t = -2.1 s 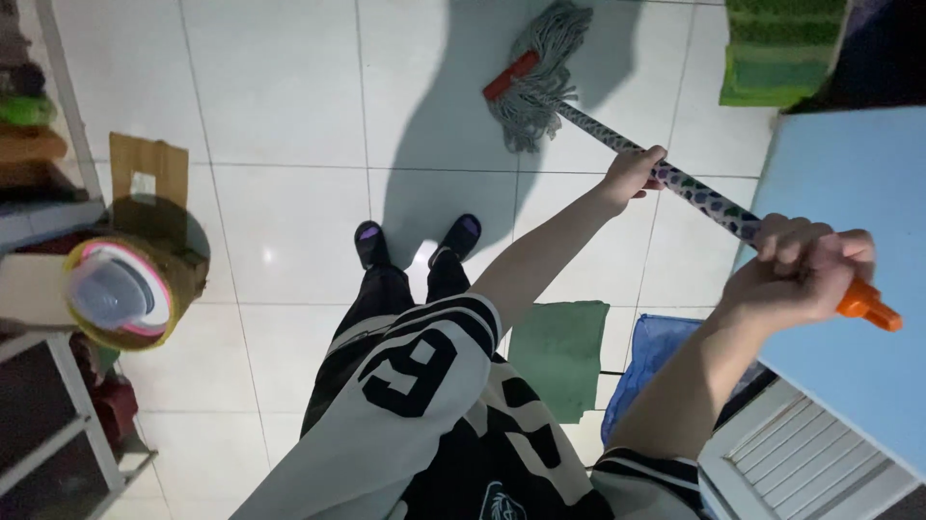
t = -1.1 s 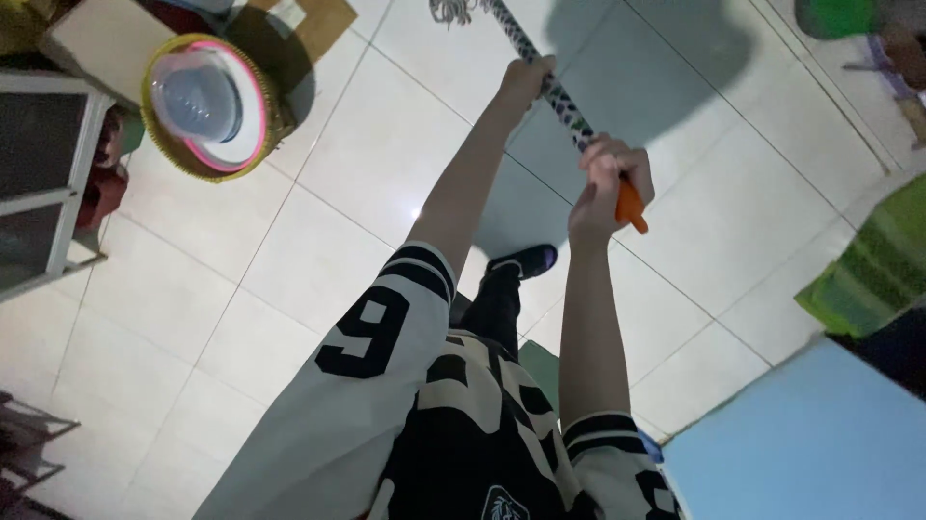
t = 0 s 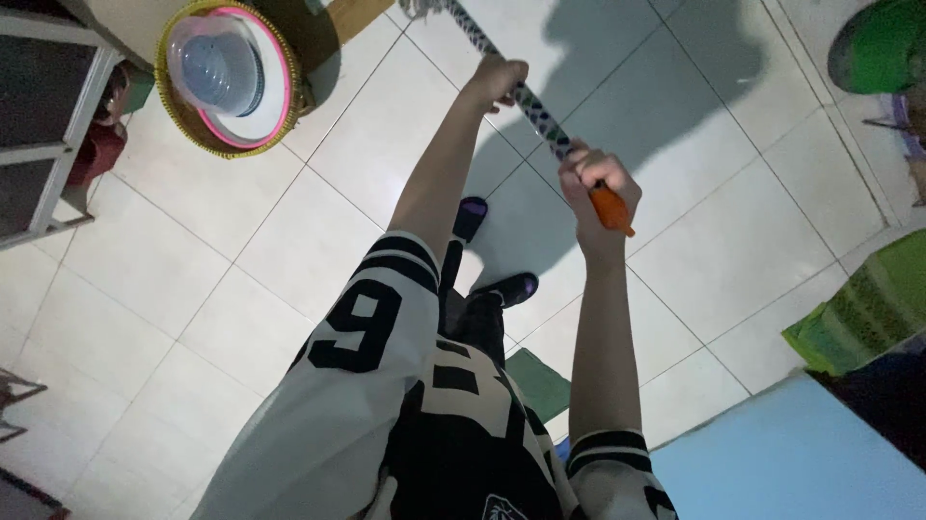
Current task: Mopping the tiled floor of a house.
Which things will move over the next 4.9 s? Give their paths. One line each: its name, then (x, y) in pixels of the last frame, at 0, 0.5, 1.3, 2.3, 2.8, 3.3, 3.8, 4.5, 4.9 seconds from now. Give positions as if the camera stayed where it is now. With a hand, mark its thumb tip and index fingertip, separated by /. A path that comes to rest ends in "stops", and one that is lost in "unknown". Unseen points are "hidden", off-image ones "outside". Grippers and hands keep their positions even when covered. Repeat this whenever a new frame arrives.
string mop with spotted handle: (489, 52) (595, 194) (730, 331) (592, 268) (557, 241) (554, 293) (678, 430) (786, 500) (800, 407)
left hand: (527, 73)/(519, 85) (618, 204)/(600, 215) (761, 335)/(746, 345) (633, 255)/(624, 269) (586, 214)/(580, 229) (557, 271)/(550, 276) (661, 407)/(648, 413) (752, 460)/(738, 455) (750, 366)/(742, 367)
right hand: (567, 174)/(583, 190) (677, 350)/(691, 370) outside (736, 433)/(723, 443) (675, 392)/(662, 407) (596, 443)/(613, 461) outside outside outside

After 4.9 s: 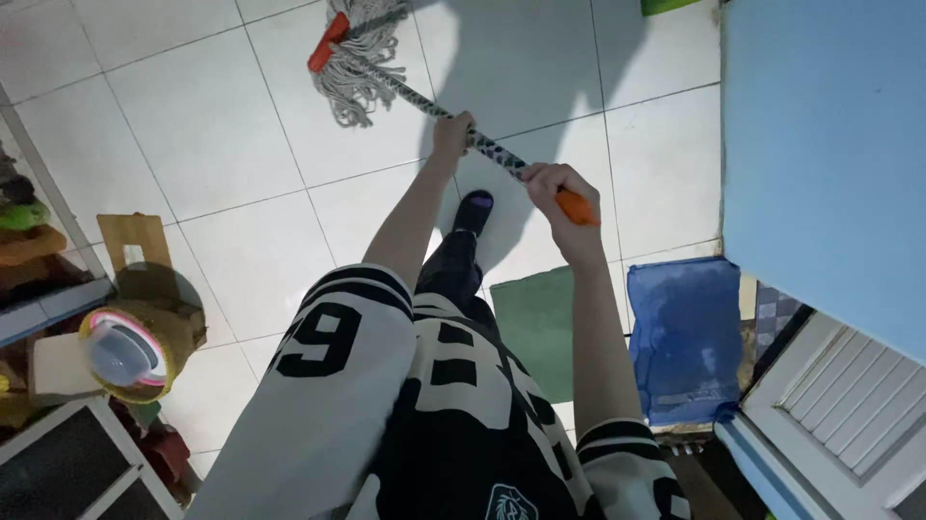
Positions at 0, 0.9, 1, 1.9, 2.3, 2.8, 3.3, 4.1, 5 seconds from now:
string mop with spotted handle: (438, 114) (629, 43) (629, 49) (780, 273) (765, 237) (769, 302) (805, 428) (738, 290) (592, 125)
left hand: (474, 118)/(461, 129) (634, 85)/(616, 97) (631, 87)/(615, 99) (777, 288)/(755, 301) (743, 233)/(733, 240) (749, 301)/(728, 309) (779, 423)/(765, 428) (731, 281)/(717, 288) (614, 115)/(609, 132)
right hand: (534, 185)/(546, 199) (677, 165)/(697, 183) (674, 170)/(695, 190) (909, 445)/(907, 458) (876, 380)/(858, 391) (857, 460)/(863, 477) outside (879, 441)/(864, 445) (671, 195)/(663, 213)

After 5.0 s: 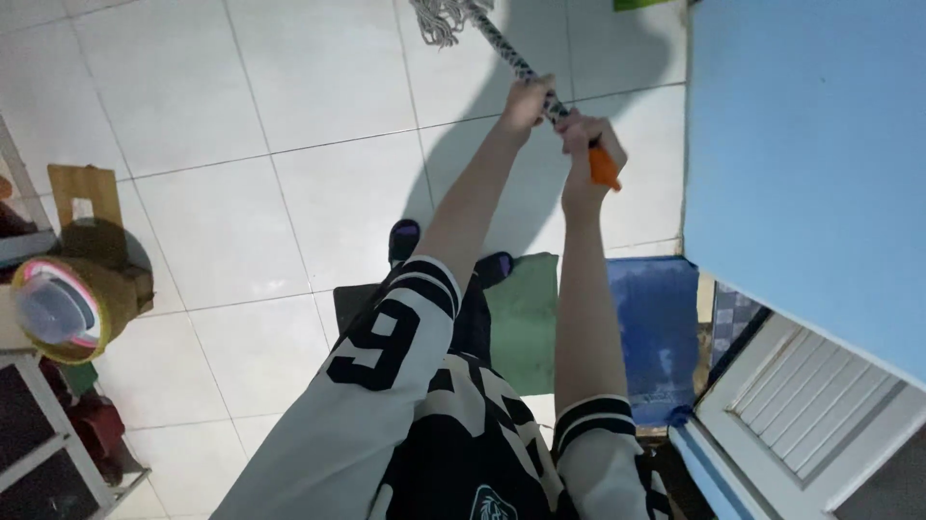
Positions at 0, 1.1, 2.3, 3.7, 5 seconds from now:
string mop with spotted handle: (521, 69) (386, 131) (588, 153) (332, 205) (388, 228)
left hand: (553, 75)/(548, 93) (440, 128)/(440, 146) (613, 150)/(608, 159) (367, 183)/(374, 190) (434, 169)/(442, 182)
right hand: (579, 125)/(573, 146) (464, 178)/(488, 197) (617, 211)/(623, 223) (357, 231)/(367, 235) (464, 252)/(469, 279)

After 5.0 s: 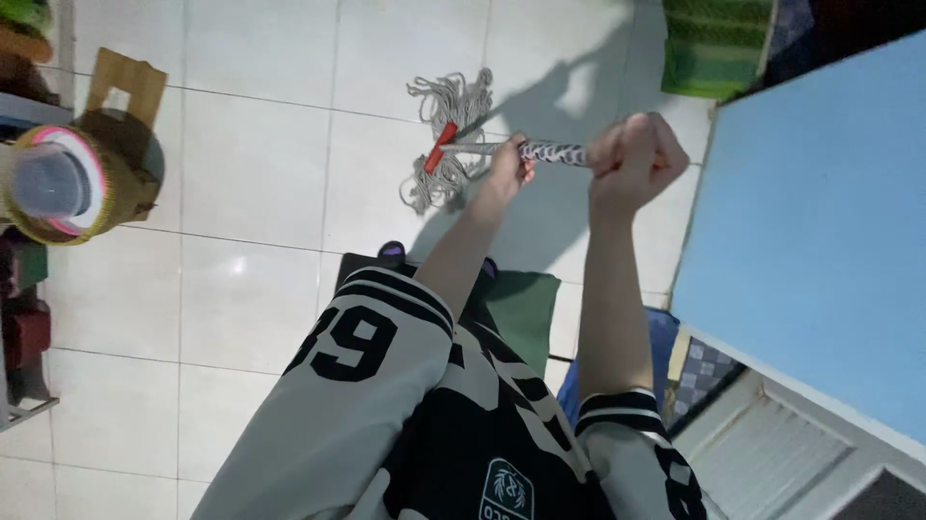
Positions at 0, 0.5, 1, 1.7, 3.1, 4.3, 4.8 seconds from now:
string mop with spotted handle: (502, 149) (356, 125) (227, 118) (132, 99) (361, 176) (493, 211) (360, 173)
left hand: (524, 135)/(528, 146) (385, 110)/(393, 117) (285, 105)/(290, 113) (203, 92)/(213, 101) (406, 163)/(419, 171) (541, 188)/(540, 203) (416, 159)/(423, 171)
right hand: (649, 120)/(631, 155) (385, 50)/(388, 87) (209, 71)/(235, 107) (136, 73)/(161, 102) (439, 173)/(453, 193) (643, 217)/(640, 257) (440, 189)/(446, 219)

